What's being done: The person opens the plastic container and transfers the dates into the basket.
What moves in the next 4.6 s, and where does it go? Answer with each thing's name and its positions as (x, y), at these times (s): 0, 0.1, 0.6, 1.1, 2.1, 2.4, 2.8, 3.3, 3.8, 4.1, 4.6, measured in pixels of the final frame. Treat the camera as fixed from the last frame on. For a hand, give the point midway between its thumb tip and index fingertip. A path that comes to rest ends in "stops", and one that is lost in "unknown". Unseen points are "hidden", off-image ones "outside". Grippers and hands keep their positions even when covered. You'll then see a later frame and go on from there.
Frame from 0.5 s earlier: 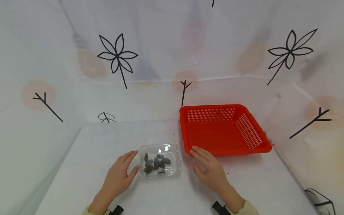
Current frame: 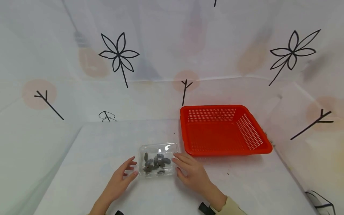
left hand: (141, 165) (142, 166) (144, 168) (145, 172) (145, 171) (145, 171) (144, 170) (147, 168) (150, 168) stops
right hand: (178, 165) (173, 166) (157, 171) (154, 171) (151, 170) (151, 170) (151, 168) (152, 167) (155, 169) (170, 167) (175, 164)

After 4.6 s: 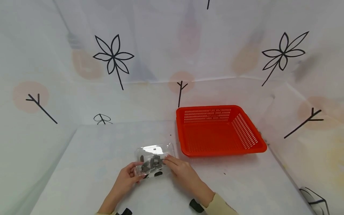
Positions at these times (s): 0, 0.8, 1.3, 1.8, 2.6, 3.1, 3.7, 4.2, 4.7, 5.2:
dark brown date: (156, 157) (156, 157) (156, 157) (156, 157) (156, 157) (156, 157) (157, 165) (157, 167) (157, 159) (168, 140)
right hand: (171, 166) (177, 150) (181, 144) (176, 143) (156, 150) (158, 161) (162, 167) (163, 168) (161, 161) (171, 142)

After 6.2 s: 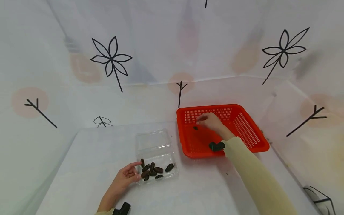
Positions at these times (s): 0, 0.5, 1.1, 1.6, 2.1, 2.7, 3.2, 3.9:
dark brown date: (196, 128) (189, 136) stops
dark brown date: (169, 168) (169, 168) (169, 168) (169, 168) (168, 166) (166, 164) (161, 158) (171, 133)
right hand: (202, 122) (195, 122) (171, 134) (164, 158) (170, 166) (168, 165) (163, 158) (175, 132)

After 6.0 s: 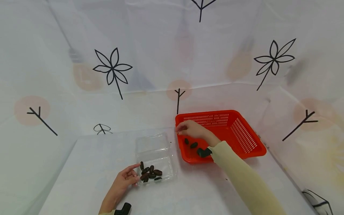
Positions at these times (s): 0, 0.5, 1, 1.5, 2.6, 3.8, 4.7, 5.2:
dark brown date: (158, 173) (158, 173) (158, 173) (158, 173) (158, 172) (159, 173) (156, 167) (158, 155)
right hand: (182, 134) (169, 143) (160, 154) (161, 167) (162, 173) (164, 174) (161, 168) (164, 156)

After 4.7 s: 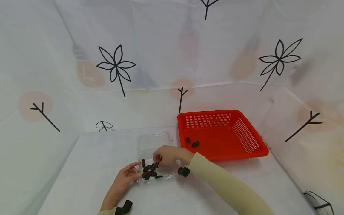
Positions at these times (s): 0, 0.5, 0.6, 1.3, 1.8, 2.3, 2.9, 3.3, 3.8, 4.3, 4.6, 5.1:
dark brown date: (158, 165) (160, 153) (162, 150) (188, 133) (201, 134) (205, 140) (203, 143) stops
right hand: (163, 166) (165, 155) (167, 151) (192, 134) (206, 134) (211, 137) (205, 132) (195, 134) (176, 145) (164, 155) (162, 160) (158, 167)

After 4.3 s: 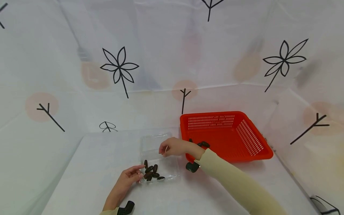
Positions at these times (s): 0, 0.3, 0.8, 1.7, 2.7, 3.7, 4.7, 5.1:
dark brown date: (155, 168) (155, 168) (155, 170) (155, 174) (159, 160) (179, 141) (203, 136) (209, 140)
right hand: (167, 157) (164, 161) (160, 168) (160, 173) (164, 160) (185, 142) (209, 137) (214, 140)

